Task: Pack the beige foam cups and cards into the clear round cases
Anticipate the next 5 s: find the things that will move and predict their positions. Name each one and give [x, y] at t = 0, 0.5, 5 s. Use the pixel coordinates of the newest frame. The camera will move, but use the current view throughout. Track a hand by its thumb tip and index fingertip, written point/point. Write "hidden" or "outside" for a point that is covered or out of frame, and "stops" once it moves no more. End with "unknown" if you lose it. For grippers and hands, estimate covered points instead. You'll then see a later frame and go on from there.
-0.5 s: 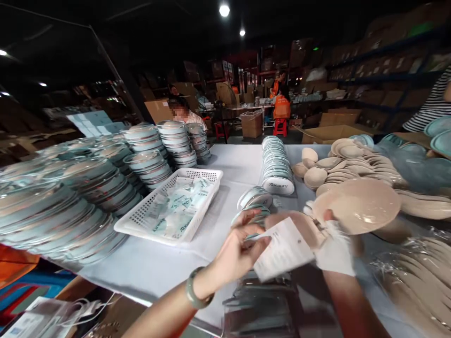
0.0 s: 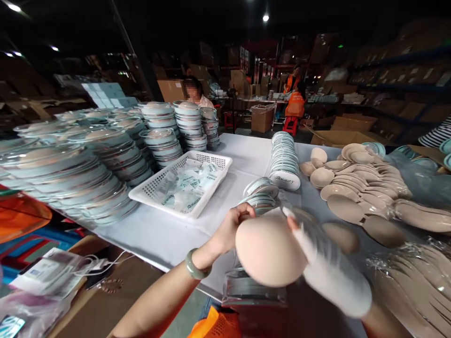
beige foam cup pair: [271, 249] [271, 279] hidden
stack of clear round cases: [257, 235] [257, 235] [268, 249]
left hand: [271, 227]/[256, 219] [252, 318]/[241, 258] [266, 208]/[270, 209]
right hand: [300, 238]/[283, 223] [281, 274]/[273, 273] [294, 265]/[287, 274]

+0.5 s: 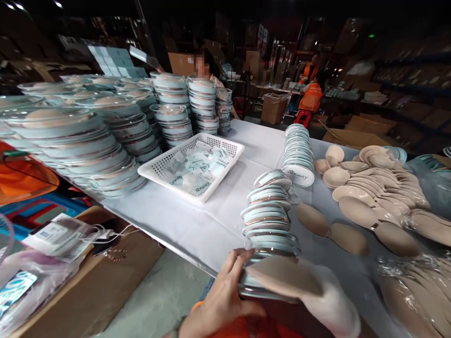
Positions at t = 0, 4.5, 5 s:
stack of clear round cases: [269, 233] [280, 245] [280, 246]
left hand: [264, 312]/[253, 251] [282, 204]/[283, 205] [281, 207]/[284, 205]
right hand: [298, 274]/[287, 271] [306, 264]/[296, 272] unknown

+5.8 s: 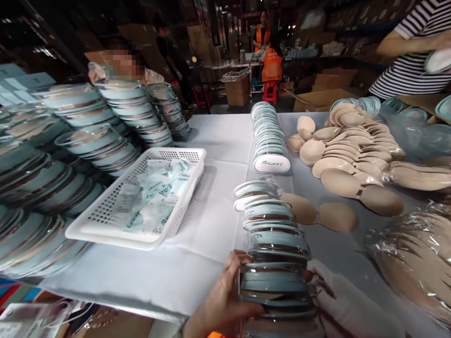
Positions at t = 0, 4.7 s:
stack of clear round cases: [272, 255] [215, 117]
right hand: [300, 282]/[302, 293] [224, 99]/[223, 95]

